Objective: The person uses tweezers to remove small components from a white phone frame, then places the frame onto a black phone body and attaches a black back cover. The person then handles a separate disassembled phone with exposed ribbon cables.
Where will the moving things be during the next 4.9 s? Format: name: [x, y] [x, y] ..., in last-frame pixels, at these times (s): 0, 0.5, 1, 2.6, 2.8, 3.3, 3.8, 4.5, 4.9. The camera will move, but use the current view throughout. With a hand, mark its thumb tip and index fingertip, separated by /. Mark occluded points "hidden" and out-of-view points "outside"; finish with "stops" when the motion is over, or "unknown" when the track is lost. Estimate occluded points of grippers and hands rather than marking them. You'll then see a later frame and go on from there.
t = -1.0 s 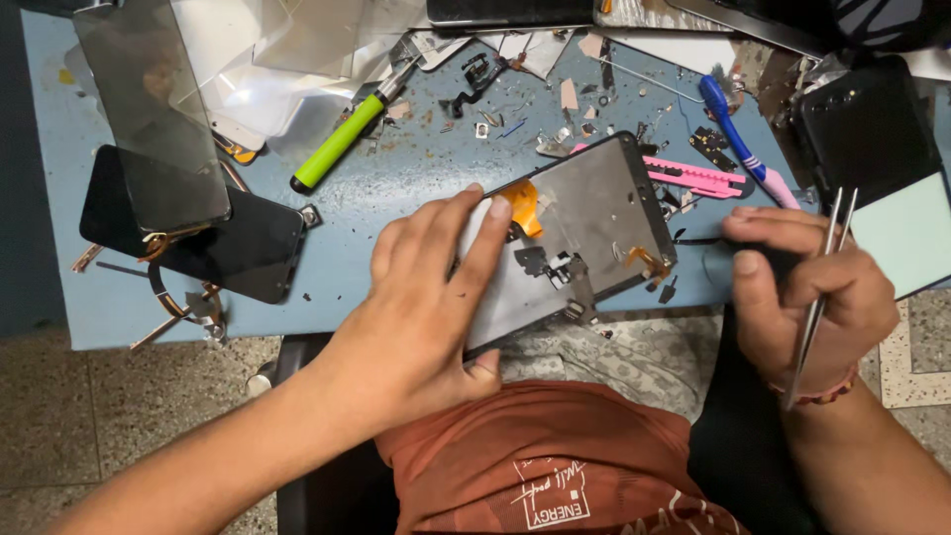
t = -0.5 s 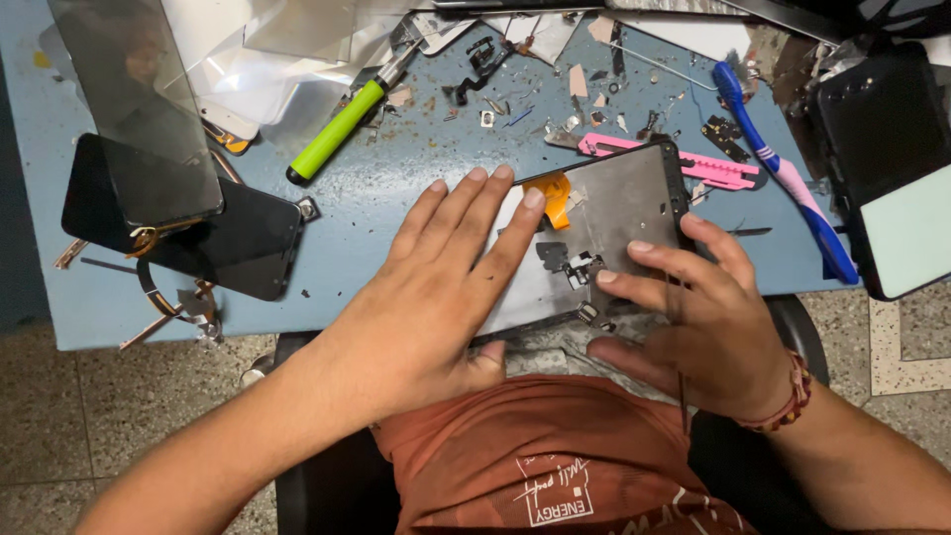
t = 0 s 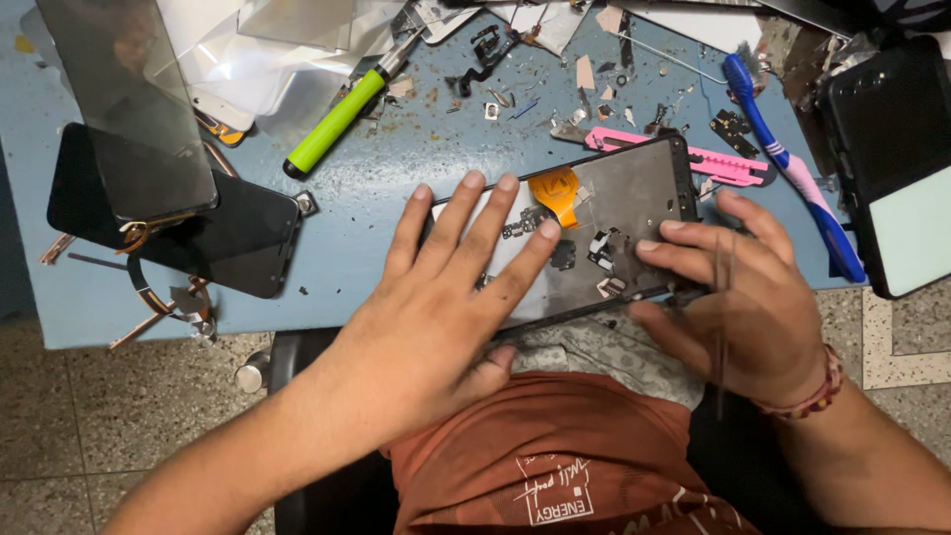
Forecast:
metal tweezers: [722, 330] [769, 310] [867, 298] [793, 308] [788, 306] [773, 303] [710, 321] [693, 316] [727, 307]
black-framed phone display assembly with orange ribbon: [565, 238] [565, 237] [558, 239] [559, 236] [559, 236] [562, 232] [557, 229] [550, 236] [545, 237]
small amber flex cable: [672, 265] [671, 266] hidden [786, 174] stops
left hand: [507, 355]/[551, 226] [512, 353]/[547, 254] [489, 357]/[492, 261] outside/[771, 529] [625, 407]/[661, 356] [575, 278]/[559, 160] [575, 284]/[556, 172] [566, 290]/[578, 217] [584, 297]/[597, 241]
right hand: [638, 318]/[700, 332] [672, 295]/[742, 307] [785, 226]/[815, 248] [744, 313]/[749, 282] [732, 301]/[745, 279] [688, 285]/[726, 271] [626, 321]/[666, 308] [622, 273]/[667, 290] [657, 254]/[706, 286]

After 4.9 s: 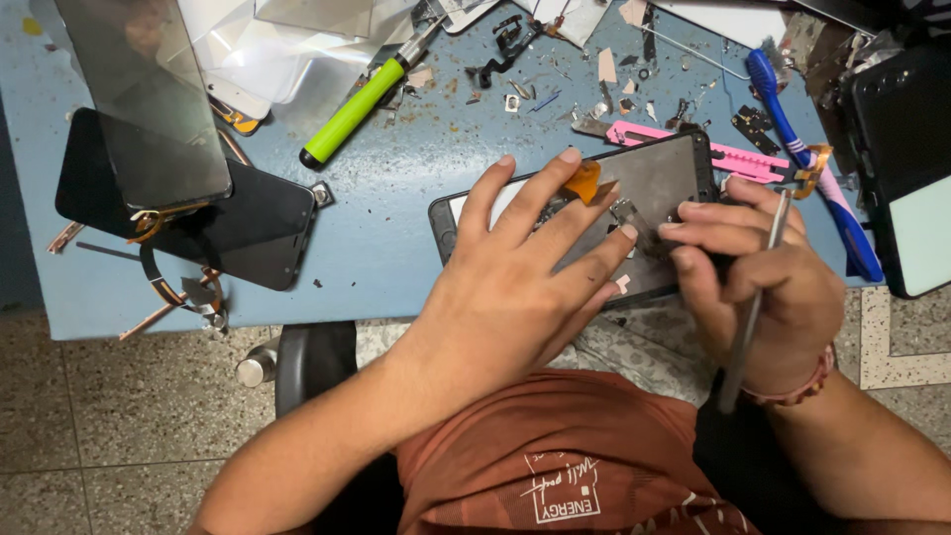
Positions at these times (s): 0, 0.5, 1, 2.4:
metal tweezers: [755, 302] [763, 350] [676, 328] [653, 355]
left hand: [612, 290]/[627, 235] [630, 330]/[656, 304] [536, 339]/[558, 306] [558, 306]/[568, 186]
right hand: [684, 249]/[734, 282] [675, 300]/[735, 322] [604, 295]/[659, 322] [586, 355]/[623, 338]

